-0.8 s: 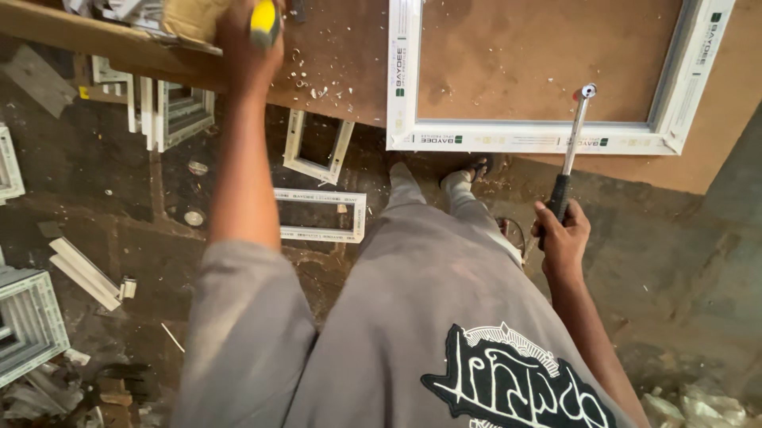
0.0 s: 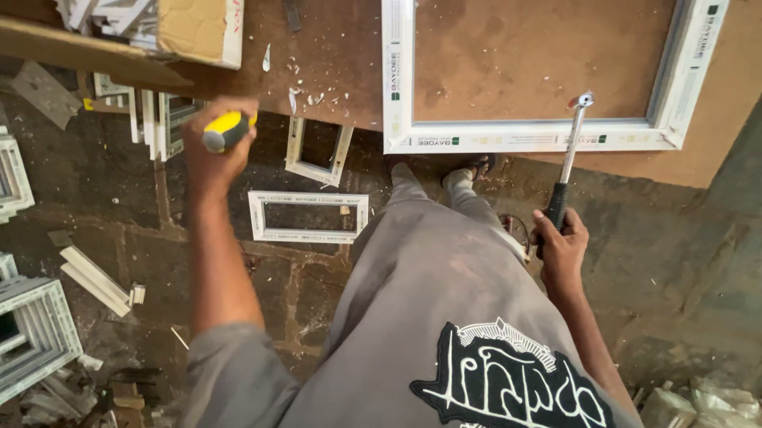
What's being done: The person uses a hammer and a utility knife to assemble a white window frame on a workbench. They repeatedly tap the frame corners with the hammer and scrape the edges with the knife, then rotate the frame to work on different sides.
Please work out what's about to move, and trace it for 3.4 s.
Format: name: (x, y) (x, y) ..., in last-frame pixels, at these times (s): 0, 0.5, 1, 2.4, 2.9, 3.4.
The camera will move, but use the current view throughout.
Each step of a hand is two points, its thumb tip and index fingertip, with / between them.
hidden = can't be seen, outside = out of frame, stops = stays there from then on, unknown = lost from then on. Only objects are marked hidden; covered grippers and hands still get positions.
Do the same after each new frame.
hammer with steel shaft and black grip: (567, 166) (572, 159) (572, 152) (545, 140) (556, 142) (559, 130)
yellow and gray handled scraping knife: (231, 127) (243, 132) (289, 124) (245, 142) (238, 132) (258, 102)
left hand: (252, 124)/(250, 109) (267, 128)/(268, 117) (308, 122)/(309, 116) (263, 140)/(272, 132) (258, 132)/(262, 120) (271, 92)/(274, 82)
right hand: (537, 213)/(544, 219) (542, 205)/(549, 209) (543, 198)/(548, 200) (524, 186)/(531, 185) (532, 187)/(537, 187) (536, 177)/(540, 177)

